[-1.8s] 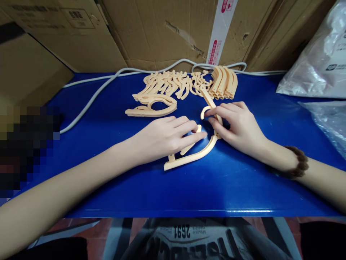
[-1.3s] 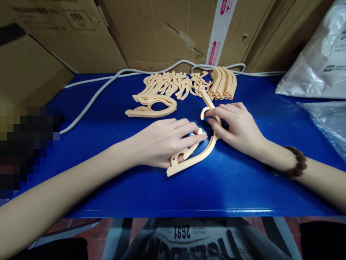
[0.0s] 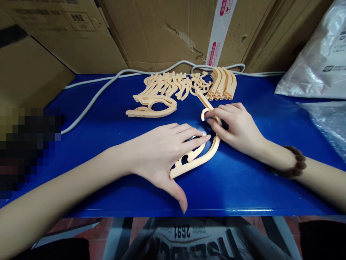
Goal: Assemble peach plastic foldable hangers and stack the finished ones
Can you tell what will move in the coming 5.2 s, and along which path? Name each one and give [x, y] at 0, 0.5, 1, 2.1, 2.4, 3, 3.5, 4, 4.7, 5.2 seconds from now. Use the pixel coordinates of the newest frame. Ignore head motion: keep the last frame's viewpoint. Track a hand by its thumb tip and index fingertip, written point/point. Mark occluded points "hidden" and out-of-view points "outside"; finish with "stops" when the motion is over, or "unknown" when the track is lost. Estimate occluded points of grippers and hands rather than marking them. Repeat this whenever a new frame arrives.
peach plastic foldable hanger: [210, 144] [208, 143] [206, 140] [205, 137] [204, 136] [200, 131] [199, 132] [201, 132] [188, 140] [186, 140]
left hand: [189, 210]/[210, 139] [197, 199]/[208, 140] [197, 152]/[206, 138] [192, 147]/[206, 139] [194, 145]/[206, 140] [195, 139]/[198, 131] [197, 141]/[201, 124] [198, 143]/[199, 124] [190, 132]/[195, 131] [188, 129]/[192, 131]
right hand: [210, 121]/[204, 120] [210, 121]/[203, 119] [208, 124]/[201, 121] [207, 125]/[200, 121] [207, 125]/[200, 123] [206, 128]/[200, 127] [205, 132]/[202, 131] [205, 132]/[200, 130] [201, 148]/[196, 141] [202, 149]/[206, 147]

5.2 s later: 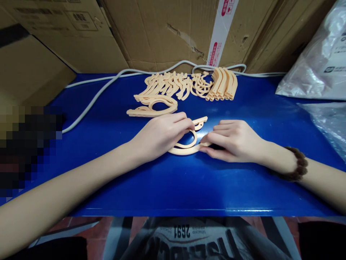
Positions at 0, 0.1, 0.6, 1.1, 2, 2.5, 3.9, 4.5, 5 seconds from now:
curved peach hanger extension piece: hidden hidden hidden hidden [180, 84] [182, 90] [188, 76] [220, 96] [214, 120]
left hand: [189, 129]/[192, 131] [188, 128]/[192, 130] [189, 128]/[191, 130] [188, 128]/[192, 131] [189, 127]/[192, 129] [190, 126]/[193, 129] [189, 127]/[194, 129] [190, 129]/[190, 131] [204, 140]/[199, 129]
right hand: [203, 149]/[207, 147] [203, 152]/[212, 151] [206, 135]/[209, 135] [179, 76]/[172, 63] [176, 79]/[171, 77] [182, 93]/[175, 94] [189, 63]/[184, 75] [242, 92]/[234, 84] [236, 113]/[226, 104]

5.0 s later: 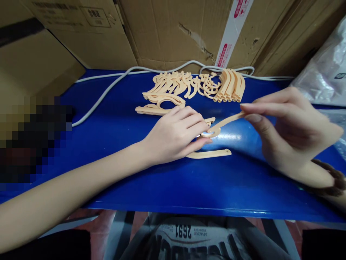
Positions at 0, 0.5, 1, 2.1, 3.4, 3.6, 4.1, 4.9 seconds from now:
peach plastic foldable hanger: [196, 143] [197, 143] [196, 143] [198, 143] [198, 133] stops
curved peach hanger extension piece: [224, 122] [218, 116] [220, 124] [213, 126] [220, 119] [219, 123] [223, 123] [223, 125]
left hand: [212, 141]/[207, 130] [206, 129]/[206, 129] [204, 133]/[209, 128] [208, 135]/[208, 122] [205, 138]/[199, 140] stops
right hand: [247, 117]/[240, 107] [238, 112]/[235, 106] [218, 125]/[218, 111] [214, 133]/[213, 130] [219, 124]/[221, 127] [215, 127]/[221, 130] [218, 122]/[215, 124] [209, 136]/[214, 127]

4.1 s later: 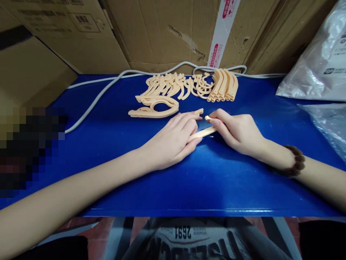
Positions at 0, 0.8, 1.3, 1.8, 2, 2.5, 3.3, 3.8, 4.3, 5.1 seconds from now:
curved peach hanger extension piece: [216, 122] [216, 124] [216, 125] [216, 125] [216, 125] [216, 126] [216, 127] stops
right hand: [211, 121]/[209, 123] [203, 136]/[208, 127] [202, 136]/[209, 129] [202, 135]/[209, 129] [202, 135]/[211, 130] [202, 136]/[211, 131] stops

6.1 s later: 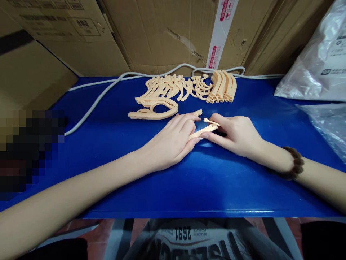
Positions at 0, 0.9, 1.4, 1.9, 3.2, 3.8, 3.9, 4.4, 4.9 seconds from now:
curved peach hanger extension piece: [217, 124] [216, 127] [235, 107] [251, 91] [223, 117] [224, 122] [224, 123] [223, 125] [221, 129]
left hand: [199, 138]/[193, 140] [200, 138]/[196, 140] [197, 135]/[191, 138] [199, 137]/[193, 140] [201, 138]/[195, 143] [199, 135]/[195, 140] [200, 136]/[196, 140] [200, 137]/[200, 137] [199, 140]/[200, 137]
right hand: [200, 135]/[216, 132] [202, 135]/[216, 134] [221, 111]/[228, 120] [253, 76]/[260, 104] [219, 113]/[218, 127] [212, 123]/[221, 133] [210, 126]/[219, 134] [208, 129]/[216, 135] [209, 134]/[216, 136]

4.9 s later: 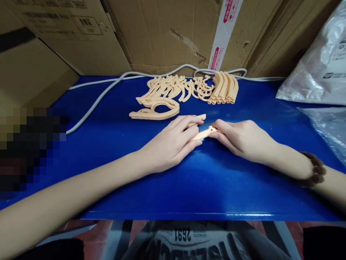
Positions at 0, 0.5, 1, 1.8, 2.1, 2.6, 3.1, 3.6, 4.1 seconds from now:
peach plastic foldable hanger: [195, 134] [195, 135] [195, 136] [199, 147] [197, 151] [195, 151] stops
curved peach hanger extension piece: [223, 131] [223, 131] [223, 132] [229, 143] [230, 158] [222, 154] [216, 152] [214, 154] [201, 164]
left hand: [201, 141]/[202, 139] [200, 141]/[200, 140] [202, 142]/[198, 142] [204, 157]/[200, 155] [199, 148]/[208, 144] [197, 140]/[204, 130] [196, 139]/[204, 128] [197, 140]/[204, 128] [196, 137]/[204, 129]
right hand: [211, 136]/[217, 138] [210, 136]/[220, 137] [211, 136]/[221, 133] [212, 157]/[233, 152] [215, 190]/[242, 167] [204, 183]/[219, 170] [205, 172]/[214, 169] [201, 158]/[213, 149] [205, 181]/[197, 169]

